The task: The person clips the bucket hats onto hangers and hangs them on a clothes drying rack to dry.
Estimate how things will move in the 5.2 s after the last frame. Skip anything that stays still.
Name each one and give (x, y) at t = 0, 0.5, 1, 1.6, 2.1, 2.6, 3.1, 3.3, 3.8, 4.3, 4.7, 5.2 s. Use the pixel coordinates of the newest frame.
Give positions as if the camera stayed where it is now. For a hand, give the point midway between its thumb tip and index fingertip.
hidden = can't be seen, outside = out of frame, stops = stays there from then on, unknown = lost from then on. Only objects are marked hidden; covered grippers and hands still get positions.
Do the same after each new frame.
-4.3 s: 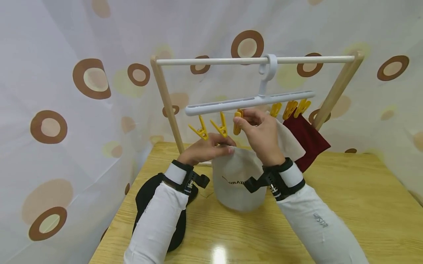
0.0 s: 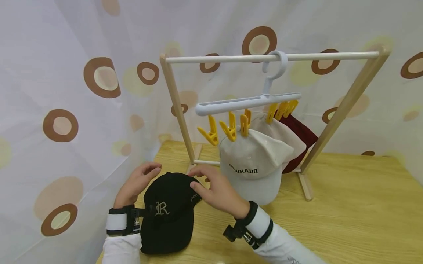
black baseball cap with R logo: (169, 210) (171, 210) (170, 211) (169, 212) (171, 215) (173, 216) (173, 221) (177, 223) (195, 226) (193, 216) (185, 221) (189, 221)
left hand: (168, 166) (171, 167) (173, 173) (171, 174) (173, 175) (176, 178) (177, 186) (179, 189) (187, 193) stops
right hand: (196, 178) (193, 173) (190, 180) (190, 181) (189, 178) (187, 188) (183, 196) (183, 197) (194, 193) (202, 175) (217, 136) (207, 134)

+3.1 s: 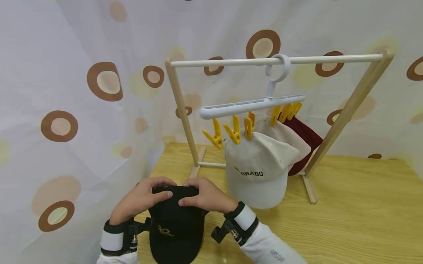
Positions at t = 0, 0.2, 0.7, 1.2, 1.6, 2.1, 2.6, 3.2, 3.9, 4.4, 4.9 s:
black baseball cap with R logo: (177, 221) (180, 223) (198, 225) (197, 214) (189, 220) (193, 220) (192, 217) (204, 214) (216, 194) (222, 192) (217, 194)
left hand: (181, 187) (182, 190) (191, 194) (189, 191) (188, 190) (190, 191) (192, 190) (204, 187) (215, 169) (219, 164) (217, 158)
right hand: (187, 197) (187, 198) (197, 194) (206, 176) (221, 137) (210, 135) (215, 142) (222, 141) stops

